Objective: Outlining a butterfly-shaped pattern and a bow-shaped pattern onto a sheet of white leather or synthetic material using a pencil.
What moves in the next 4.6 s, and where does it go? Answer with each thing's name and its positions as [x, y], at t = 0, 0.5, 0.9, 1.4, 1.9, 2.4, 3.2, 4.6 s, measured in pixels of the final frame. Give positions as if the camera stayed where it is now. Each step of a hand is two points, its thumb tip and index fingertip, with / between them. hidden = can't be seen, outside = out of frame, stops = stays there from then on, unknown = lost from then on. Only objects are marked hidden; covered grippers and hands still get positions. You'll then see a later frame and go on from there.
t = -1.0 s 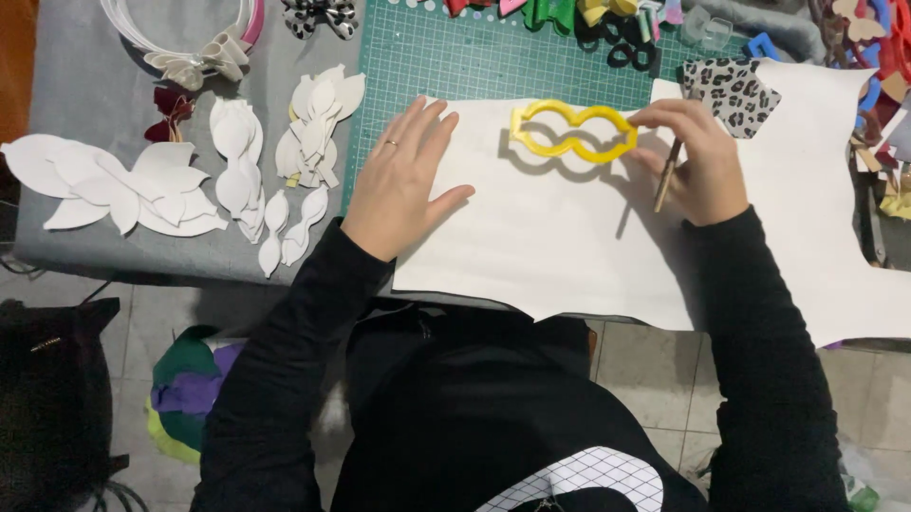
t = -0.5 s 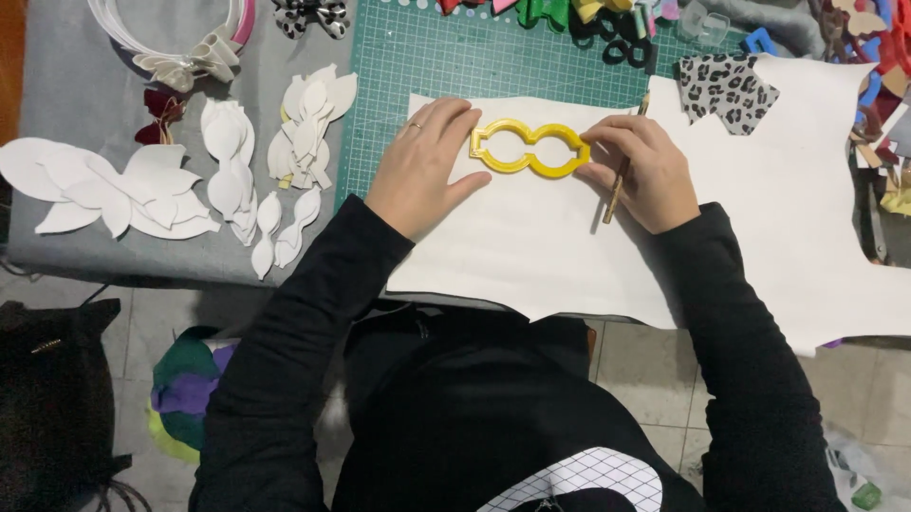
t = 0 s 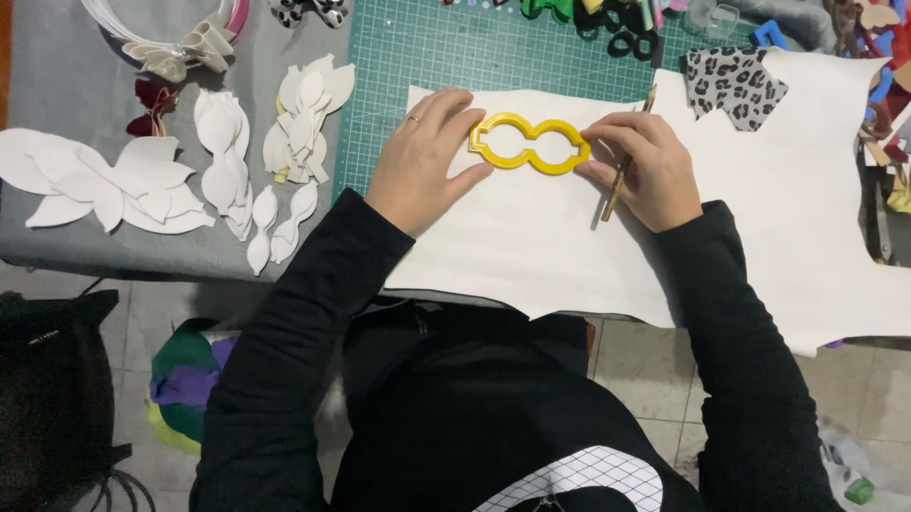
left hand: [487, 172]/[477, 116] [488, 196]/[476, 111] [488, 192]/[475, 118] [487, 164]/[478, 119] [489, 165]/[476, 121] [489, 171]/[476, 131] [488, 174]/[479, 133] [498, 198]/[475, 107]

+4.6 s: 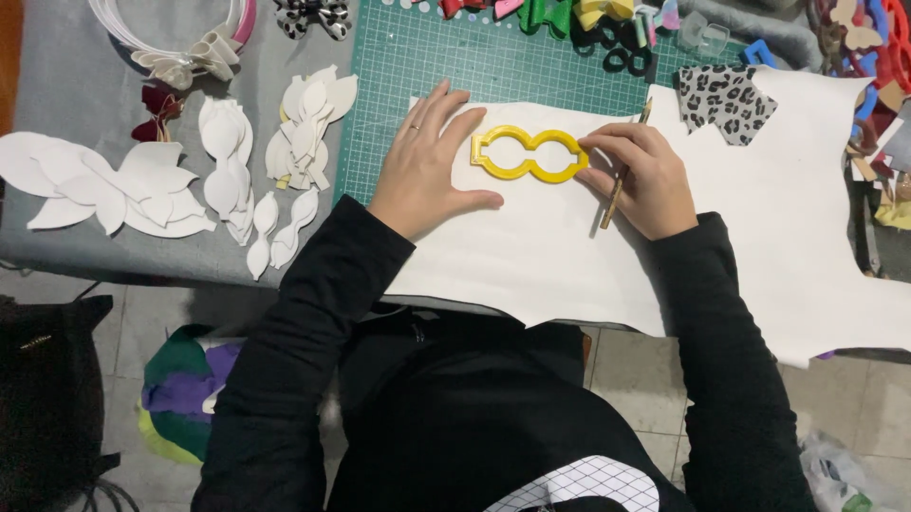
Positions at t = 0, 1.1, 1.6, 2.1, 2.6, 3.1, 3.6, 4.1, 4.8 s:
brown pencil: [626, 164] [629, 169] [627, 163] [627, 164] [627, 166] [625, 161] [614, 140] [562, 119] [553, 128]
left hand: [500, 203]/[478, 113] [495, 177]/[492, 131] [498, 173]/[490, 127] [498, 175]/[490, 131] [498, 175]/[492, 132] [501, 172]/[503, 127] [504, 172]/[508, 128] [501, 172]/[508, 129] [495, 169]/[509, 126]
right hand: [579, 179]/[588, 144] [579, 186]/[589, 150] [578, 178]/[588, 143] [578, 180]/[587, 145] [578, 181]/[587, 147] [578, 175]/[585, 144] [608, 150]/[601, 133] [512, 129]/[536, 123] [503, 137]/[524, 131]

